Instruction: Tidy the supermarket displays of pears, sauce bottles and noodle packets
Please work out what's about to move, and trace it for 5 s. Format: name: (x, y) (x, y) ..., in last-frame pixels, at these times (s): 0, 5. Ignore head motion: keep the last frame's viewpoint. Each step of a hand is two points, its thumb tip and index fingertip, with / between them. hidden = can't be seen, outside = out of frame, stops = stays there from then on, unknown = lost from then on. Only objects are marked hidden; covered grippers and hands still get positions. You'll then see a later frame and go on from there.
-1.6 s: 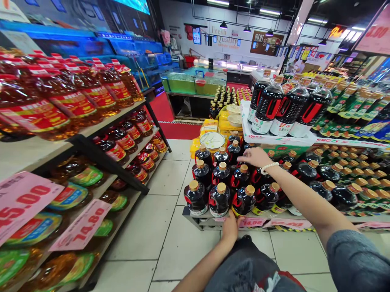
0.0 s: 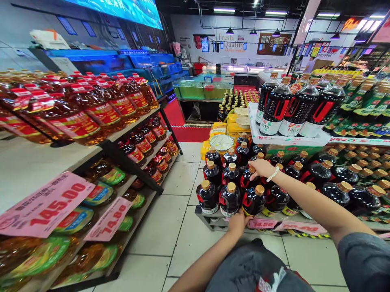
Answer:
right hand: (251, 179)/(251, 167) (176, 153)/(189, 158)

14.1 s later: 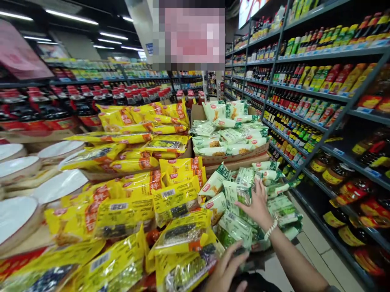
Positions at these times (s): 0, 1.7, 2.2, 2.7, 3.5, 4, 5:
pale green noodle packet: (214, 182) (224, 191) (193, 159) (23, 240) (18, 245) stops
pale green noodle packet: hidden hidden hidden hidden hidden (247, 228) (237, 242)

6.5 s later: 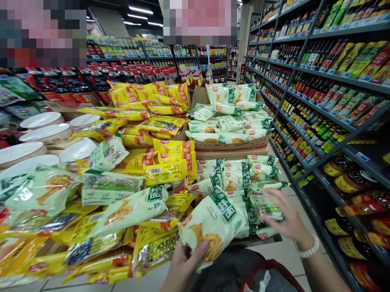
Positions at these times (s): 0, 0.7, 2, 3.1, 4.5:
pale green noodle packet: (212, 226) (211, 236) (213, 236) (260, 237) (263, 208)
pale green noodle packet: (267, 206) (269, 206) (265, 187) (266, 184) (266, 184)
left hand: (204, 239)/(202, 220) (208, 255)/(194, 237) (214, 255)/(203, 246) (244, 223)/(244, 232) (234, 234)/(240, 229)
right hand: (260, 212)/(259, 192) (266, 171)/(264, 176) (269, 184)/(268, 182) (279, 227)/(278, 230) (272, 201)/(269, 193)

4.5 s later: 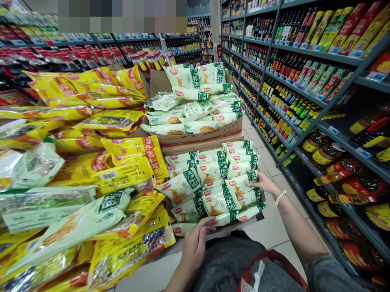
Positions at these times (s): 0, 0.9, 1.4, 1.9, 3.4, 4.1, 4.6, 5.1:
pale green noodle packet: (76, 227) (76, 227) (76, 227) (76, 227) (76, 227) (76, 227) (51, 229) (224, 223)
pale green noodle packet: (240, 193) (243, 183) stops
left hand: (205, 226)/(214, 219) (218, 221)/(222, 215) (220, 220)/(222, 216) (208, 206)/(197, 196) (190, 226)/(192, 218) outside/(161, 272) outside (196, 235)/(206, 221)
right hand: (247, 185)/(245, 177) (249, 202)/(246, 201) (249, 206)/(245, 205) (227, 198)/(233, 202) (219, 208)/(214, 207) (215, 220)/(213, 220) (220, 219)/(218, 221) (235, 235)/(229, 204)

